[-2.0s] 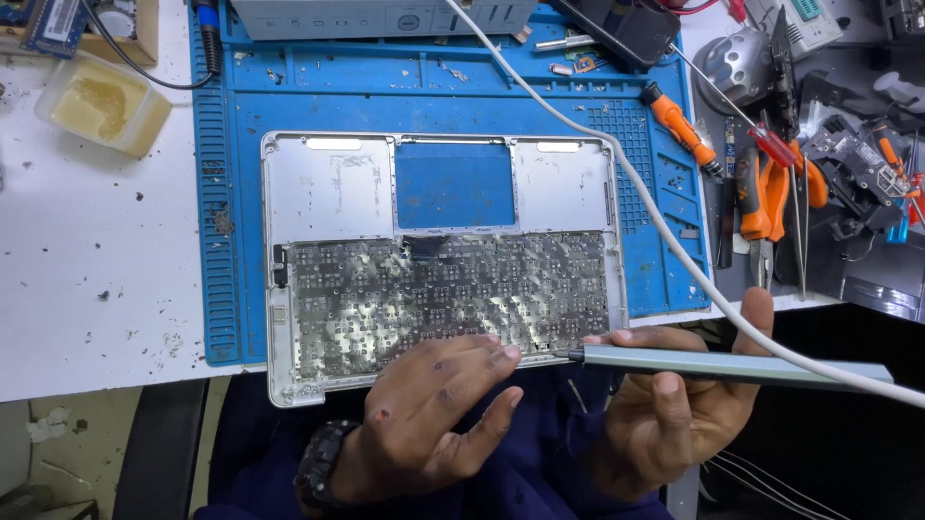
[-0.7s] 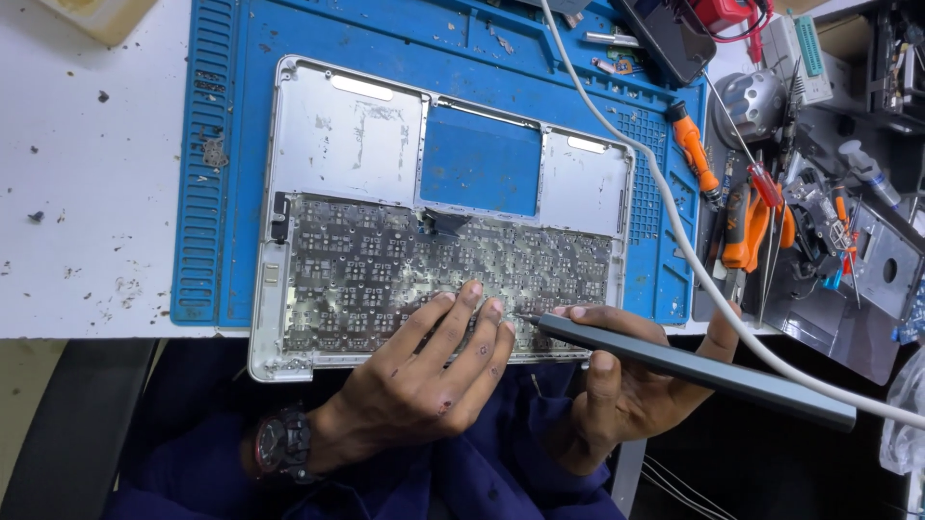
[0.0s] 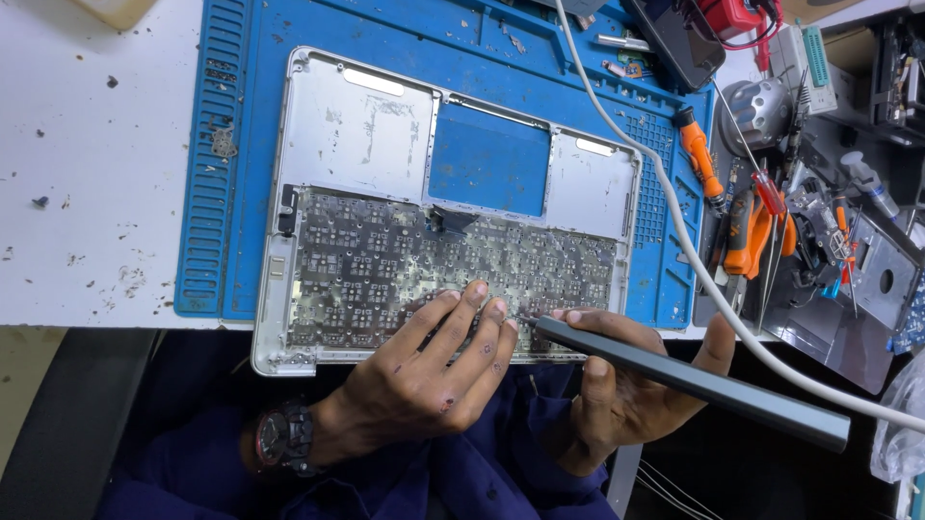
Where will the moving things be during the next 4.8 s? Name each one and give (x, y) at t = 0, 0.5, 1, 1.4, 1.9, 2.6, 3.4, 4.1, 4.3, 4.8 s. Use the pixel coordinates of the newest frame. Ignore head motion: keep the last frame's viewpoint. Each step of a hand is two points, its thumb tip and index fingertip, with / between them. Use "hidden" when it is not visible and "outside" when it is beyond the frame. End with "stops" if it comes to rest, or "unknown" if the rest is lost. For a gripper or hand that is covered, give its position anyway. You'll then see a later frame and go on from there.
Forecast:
gray pen-shaped electric screwdriver: (679, 376) (677, 382) (671, 387) (671, 387) (674, 373) (665, 352) (664, 358) (657, 361) (759, 401) (821, 367)
right hand: (602, 359)/(727, 330) (583, 360)/(649, 340) (571, 361)/(636, 342) (577, 361)/(624, 344) (565, 348)/(622, 331) (559, 333)/(629, 324) (563, 336)/(629, 328) (560, 346)/(596, 322) (640, 377)/(703, 356) (783, 325)/(815, 329)

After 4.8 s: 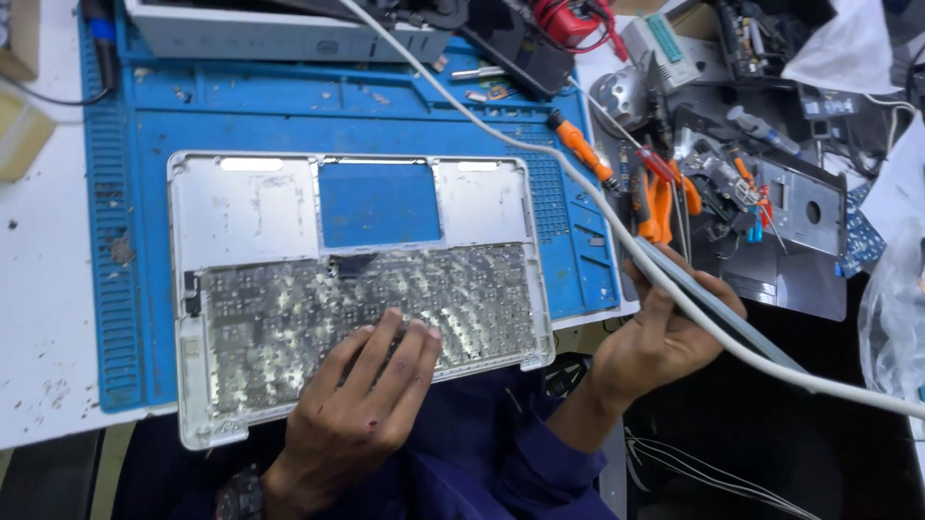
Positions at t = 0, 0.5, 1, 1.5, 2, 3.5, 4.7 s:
gray pen-shaped electric screwdriver: (713, 308) (686, 262) (671, 257) (672, 255) (669, 255) (667, 259) (617, 368)
left hand: (431, 342)/(434, 334) (433, 334)/(442, 336) (438, 337)/(445, 338) (440, 339)/(446, 337) (438, 340)/(447, 338) (441, 343)/(447, 338) (477, 367)/(479, 334)
right hand: (671, 278)/(700, 275) (638, 231)/(662, 224) (628, 226)/(645, 217) (629, 230)/(645, 219) (629, 229)/(643, 221) (628, 234)/(645, 222) (601, 387)/(613, 357)

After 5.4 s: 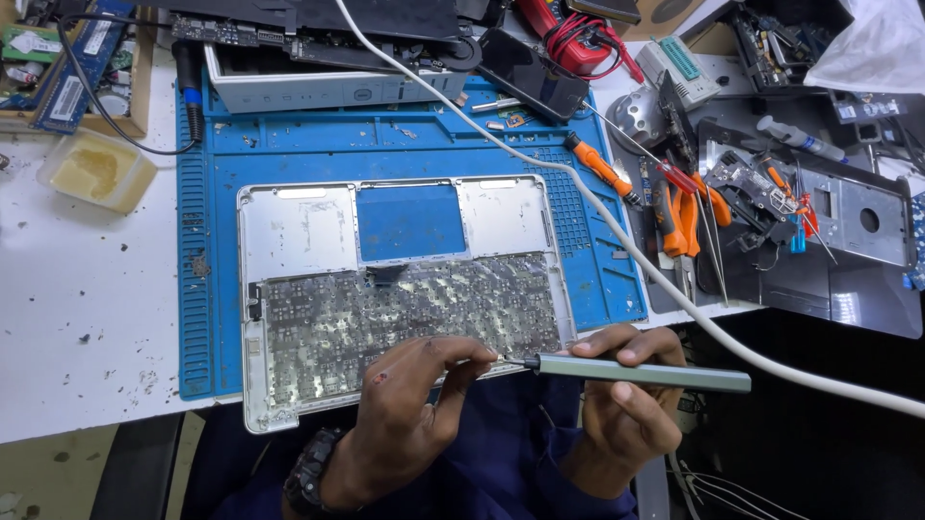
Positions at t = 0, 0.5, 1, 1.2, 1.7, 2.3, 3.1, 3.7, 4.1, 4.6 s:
gray pen-shaped electric screwdriver: (634, 373) (633, 369) (635, 367) (636, 362) (636, 358) (614, 365) (577, 357) (595, 327) (592, 322) (601, 329)
left hand: (483, 363)/(487, 357) (455, 360)/(454, 352) (198, 325)/(200, 316) (215, 327)/(224, 315) (199, 342)/(234, 305) (397, 389)/(393, 358) (441, 373)/(432, 366) (447, 370)/(438, 367) (453, 367)/(445, 364) (458, 364)/(450, 362)
right hand: (617, 389)/(625, 360) (615, 388)/(625, 355) (612, 367)/(620, 346) (618, 368)/(623, 348) (624, 362)/(628, 337) (597, 377)/(625, 348) (570, 365)/(596, 332) (589, 340)/(607, 282) (561, 340)/(609, 275) (562, 353)/(618, 278)

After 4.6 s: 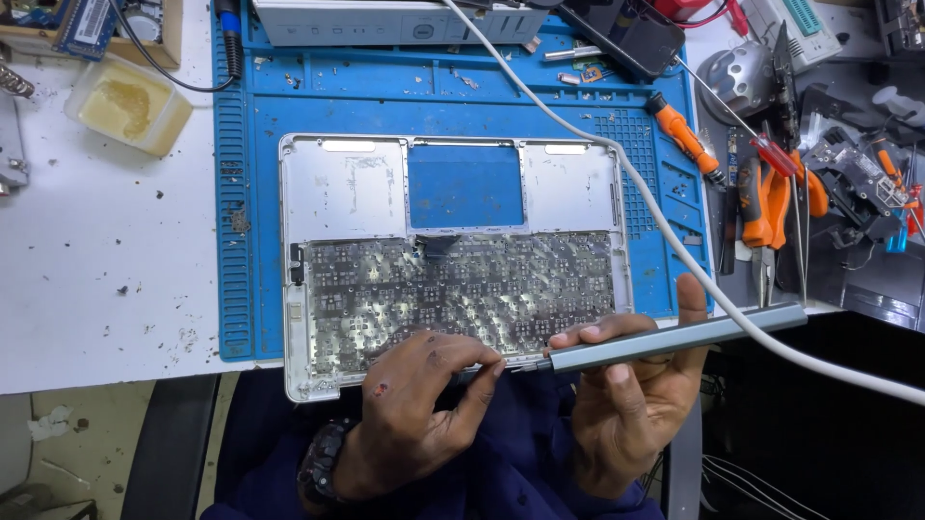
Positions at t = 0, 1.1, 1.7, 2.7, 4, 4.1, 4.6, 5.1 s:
gray pen-shaped electric screwdriver: (666, 339) (683, 360) (681, 369) (750, 375) (677, 329) (687, 327) (658, 298) (664, 300)
left hand: (500, 363)/(491, 360) (505, 360)/(500, 362) (505, 359)/(500, 363) (497, 338)/(491, 363) (432, 345)/(455, 290) (431, 341)/(457, 289) (440, 339)/(463, 291) (438, 340)/(449, 293)
right hand: (619, 363)/(691, 281) (613, 373)/(686, 324) (605, 376)/(679, 344) (683, 377)/(761, 346) (604, 336)/(699, 299) (614, 333)/(720, 301) (590, 305)/(677, 267) (595, 306)/(689, 271)

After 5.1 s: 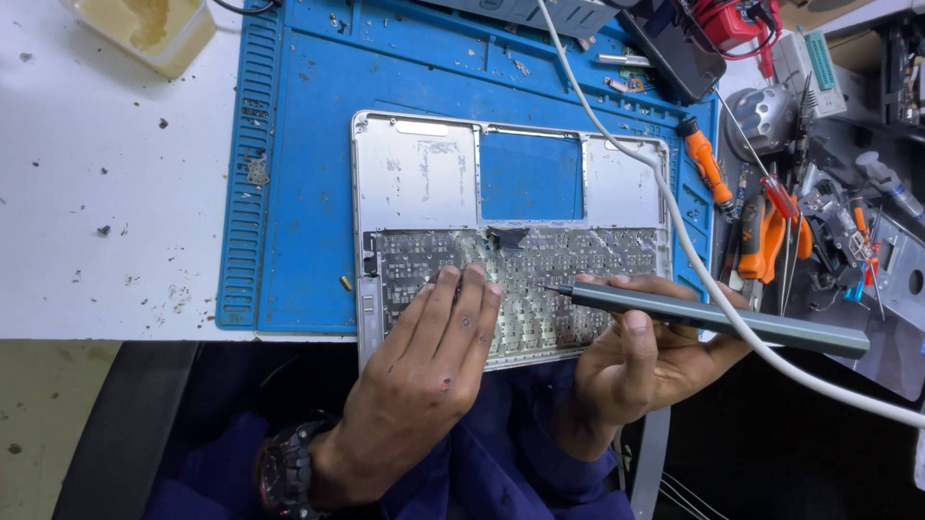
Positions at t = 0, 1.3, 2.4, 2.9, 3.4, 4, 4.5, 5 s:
silver laptop top case with keyboard: (515, 246) (686, 158) (643, 205) (554, 250) (539, 253) (546, 257) (544, 254) (540, 253)
gray pen-shaped electric screwdriver: (708, 318) (862, 496) (885, 519) (845, 504) (843, 490) (806, 469) (777, 445) (776, 451)
left hand: (478, 330)/(495, 282) (553, 143)/(564, 147) (528, 262)/(532, 263) (484, 337)/(508, 298) (440, 377)/(466, 296) (412, 367)/(452, 323) (428, 329)/(460, 312) (422, 315)/(456, 309)
right hand: (637, 314)/(736, 293) (841, 499)/(918, 482) (816, 447)/outside (832, 499)/(909, 493) (839, 497)/(824, 475) (820, 489)/(798, 455) (783, 479)/(778, 454) (799, 471)/(771, 441)

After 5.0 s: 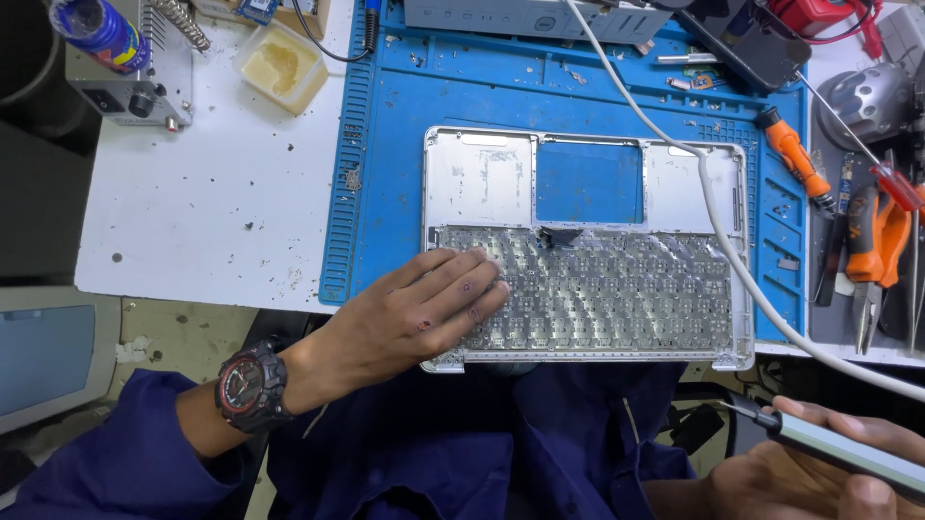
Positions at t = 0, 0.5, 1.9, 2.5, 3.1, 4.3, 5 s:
gray pen-shaped electric screwdriver: (861, 458) (835, 437) (800, 406) (723, 358) (617, 304) (590, 310) (583, 302)
left hand: (471, 292)/(501, 287) (469, 295)/(500, 281) (445, 315)/(470, 302) (466, 312)/(487, 298) (453, 315)/(476, 293) stops
right hand: (886, 479)/(858, 449) (845, 462)/(832, 425) (760, 376)/(748, 400) (670, 362)/(760, 332) (543, 300)/(617, 271) (512, 302)/(579, 271) (507, 292)/(561, 285)

